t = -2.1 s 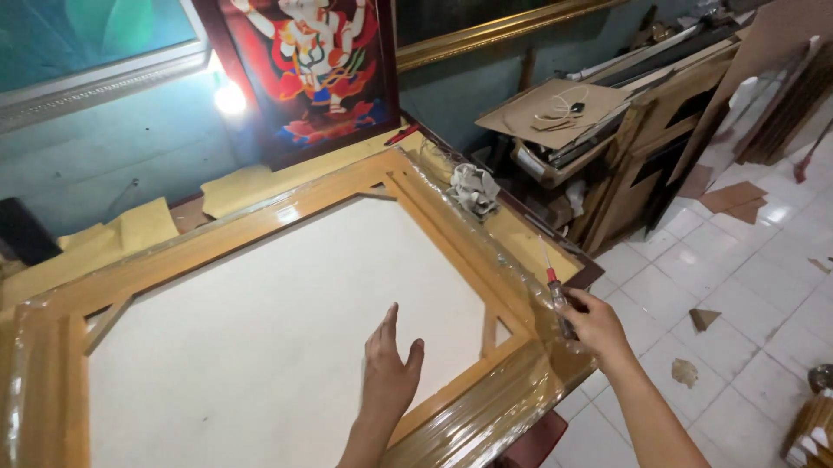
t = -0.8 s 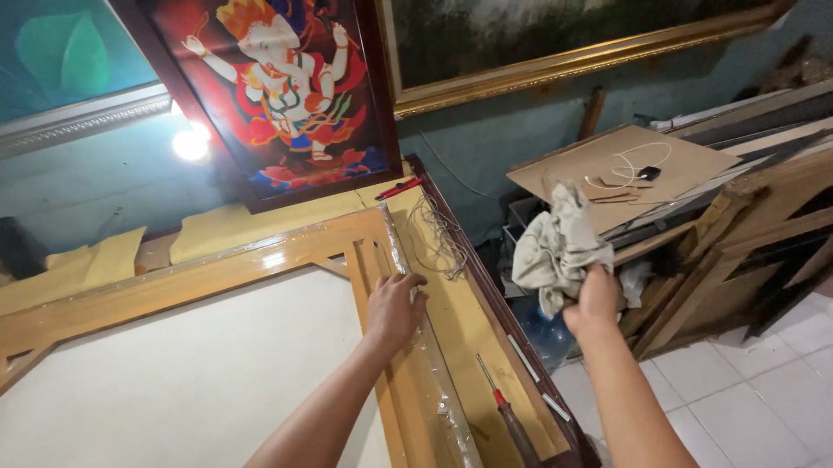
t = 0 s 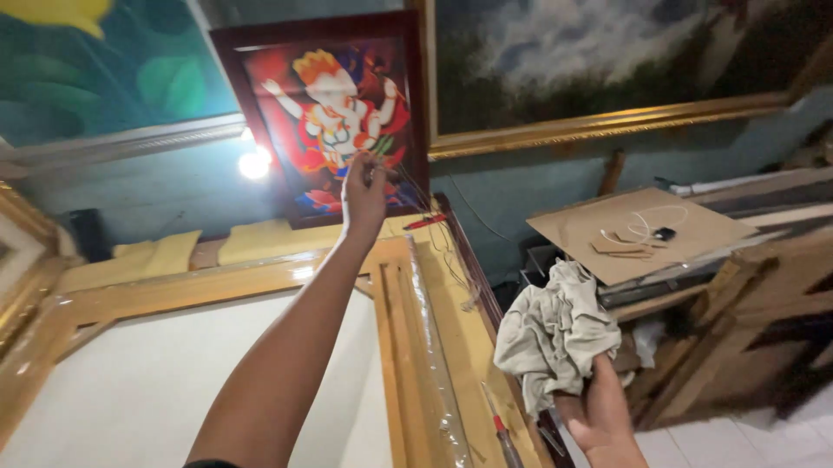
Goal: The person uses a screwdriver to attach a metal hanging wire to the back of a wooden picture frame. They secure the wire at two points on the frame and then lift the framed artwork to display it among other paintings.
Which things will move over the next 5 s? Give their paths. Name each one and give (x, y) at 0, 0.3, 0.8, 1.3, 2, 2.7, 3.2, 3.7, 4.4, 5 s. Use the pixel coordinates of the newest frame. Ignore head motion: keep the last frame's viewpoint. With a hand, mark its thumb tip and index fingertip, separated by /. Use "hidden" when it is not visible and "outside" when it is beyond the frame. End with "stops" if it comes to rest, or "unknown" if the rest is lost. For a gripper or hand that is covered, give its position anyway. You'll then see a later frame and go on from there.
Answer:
crumpled grey cloth: (556, 333) (368, 315) (303, 375) (322, 305) (277, 371) (203, 337) (302, 275) (209, 463) (463, 302) (419, 284)
metal hanging wire: (440, 241) (316, 283) (208, 347) (189, 347) (164, 346) (77, 429) (238, 413) (302, 416) (254, 414) (209, 411)
left hand: (379, 169)/(380, 167) (277, 268)/(272, 263) outside outside outside outside/(32, 370) (92, 436)/outside (202, 442)/(216, 443) outside (159, 399)/(177, 378)
right hand: (578, 332)/(556, 315) (337, 372)/(374, 330) (307, 405)/(294, 355) (326, 347)/(344, 330) (257, 410)/(276, 390) (189, 387)/(227, 349) (213, 389)/(241, 307) outside/(149, 426) (444, 313)/(489, 295) (187, 400)/(219, 384)

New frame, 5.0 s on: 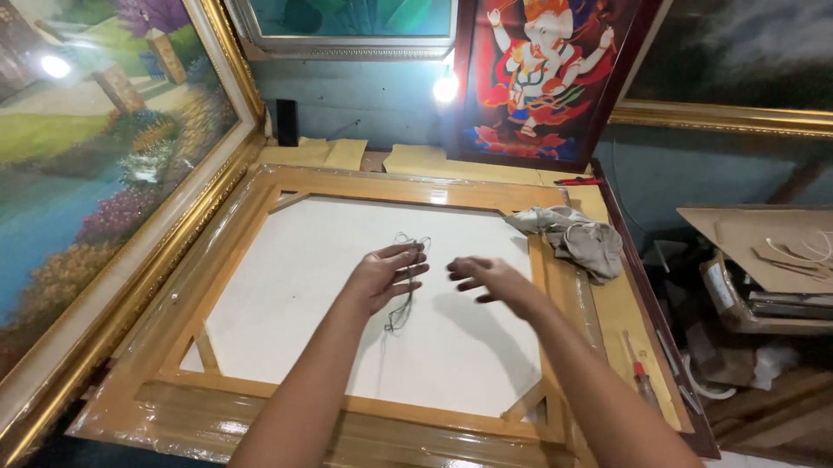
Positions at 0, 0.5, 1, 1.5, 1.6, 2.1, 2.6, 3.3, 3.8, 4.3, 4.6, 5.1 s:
metal hanging wire: (405, 283) (379, 299) (359, 308) (330, 295) (327, 295) (332, 284) (347, 287) (405, 320) (378, 309) (324, 316) (333, 317) (314, 314)
left hand: (419, 255)/(420, 246) (311, 284)/(310, 285) (304, 316)/(297, 297) (366, 326)/(378, 334) (349, 316)/(363, 323) (346, 319)/(355, 327) (230, 281)/(235, 294) (342, 285)/(342, 295) (223, 288)/(229, 291) (184, 312)/(184, 299) (160, 298)/(160, 290) (175, 290)/(180, 289)
right hand: (453, 260)/(449, 260) (477, 302)/(478, 293) (431, 349)/(431, 343) (401, 320)/(412, 309) (410, 307)/(424, 298) (340, 313)/(341, 311) (524, 268)/(526, 271) (341, 280)/(342, 296) (398, 296)/(410, 307) (187, 301)/(206, 314) (184, 291)/(197, 293) (174, 303)/(179, 298)

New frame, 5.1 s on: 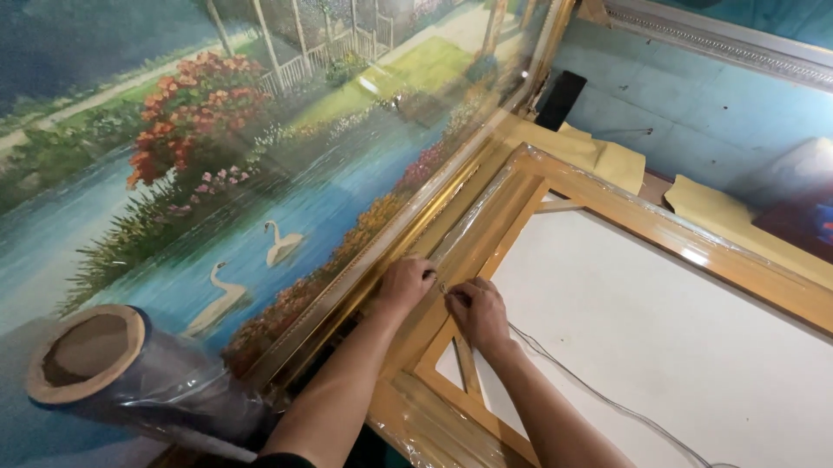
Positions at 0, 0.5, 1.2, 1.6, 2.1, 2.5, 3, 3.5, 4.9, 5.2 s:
metal hanging wire: (612, 400) (602, 394) (652, 431) (590, 363) (639, 399) (652, 407) (666, 413) (681, 431) (575, 418) (558, 390)
left hand: (434, 274)/(435, 273) (431, 273)/(436, 269) (432, 278)/(429, 275) (688, 325)/(681, 311) outside outside outside outside (452, 352)/(458, 344) (452, 291)/(449, 287)
right hand: (447, 300)/(450, 296) (438, 290)/(441, 288) (457, 299)/(460, 284) (663, 394)/(660, 413) outside outside outside outside (637, 336)/(640, 316) (521, 317)/(536, 289)

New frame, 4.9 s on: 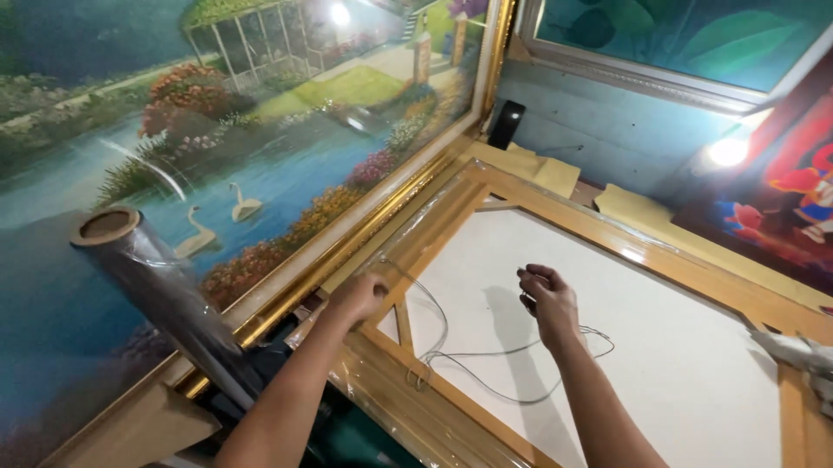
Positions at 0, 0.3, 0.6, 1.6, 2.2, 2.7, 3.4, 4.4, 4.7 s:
metal hanging wire: (482, 354) (470, 332) (485, 309) (480, 299) (485, 305) (415, 303) (558, 248) (583, 446) (525, 406)
left hand: (381, 299)/(389, 296) (392, 261)/(391, 259) (375, 255)/(376, 263) (378, 233)/(380, 236) (373, 247)/(378, 251) (376, 232)/(380, 235) (462, 256)/(464, 269) outside outside
right hand: (521, 278)/(529, 267) (435, 269)/(453, 252) (402, 255)/(411, 242) (391, 252)/(394, 243) (397, 253)/(396, 249) (391, 248)/(391, 237) outside outside outside

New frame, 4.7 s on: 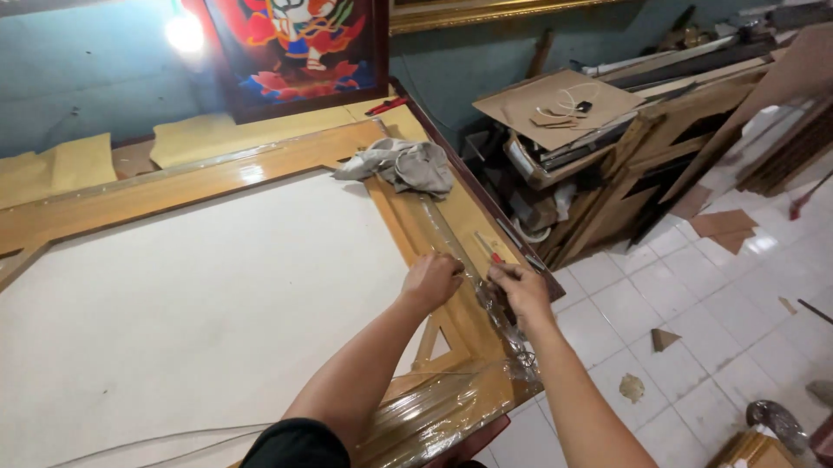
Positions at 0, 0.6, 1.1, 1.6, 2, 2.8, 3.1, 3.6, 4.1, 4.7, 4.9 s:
metal hanging wire: (221, 433) (238, 430) (242, 431) (240, 433) (241, 433) (251, 356) stops
left hand: (460, 280)/(460, 274) (455, 269)/(459, 266) (451, 269)/(458, 264) (453, 271)/(458, 265) (454, 270)/(461, 267) (463, 226)/(461, 242) (455, 277)/(452, 266) (451, 262)/(451, 261) (453, 265)/(463, 260) stops
right hand: (491, 268)/(496, 266) (463, 280)/(472, 272) (466, 271)/(470, 262) (454, 276)/(468, 262) (452, 273)/(468, 259) (487, 176)/(481, 177) (473, 271)/(478, 263) (462, 281)/(463, 284) (460, 283)/(464, 282) (460, 279)/(465, 279) (462, 275)/(463, 272)

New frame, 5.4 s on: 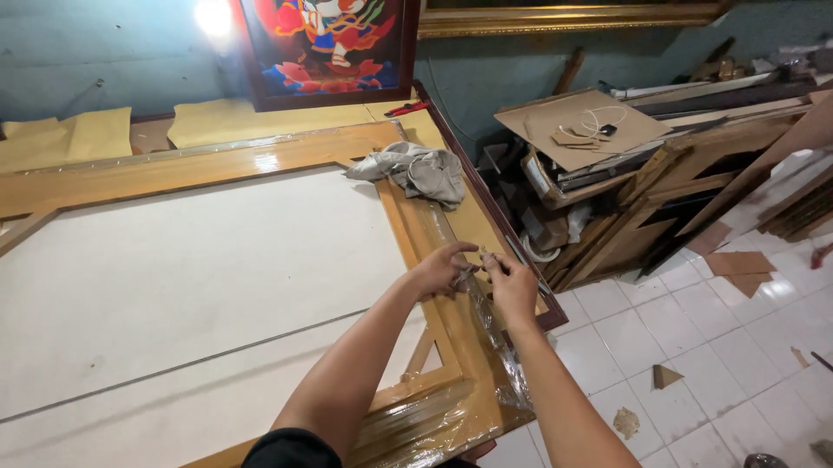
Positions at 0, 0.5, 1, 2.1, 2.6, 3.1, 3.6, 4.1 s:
metal hanging wire: (234, 350) (215, 357) (226, 418) (252, 426) (227, 393) (226, 388) (243, 365) (275, 366)
left hand: (461, 278)/(476, 248) (447, 251)/(436, 233) (345, 396)/(324, 398) (434, 362)/(429, 355) (451, 316)/(448, 326) (444, 310)/(442, 314) (442, 289)/(436, 288) (410, 280)/(400, 291)
right hand: (484, 260)/(484, 261) (451, 286)/(445, 278) (444, 367)/(440, 357) (500, 318)/(505, 308) (473, 328)/(469, 324) (460, 306)/(472, 298) (499, 288)/(499, 277) (545, 251)/(536, 244)

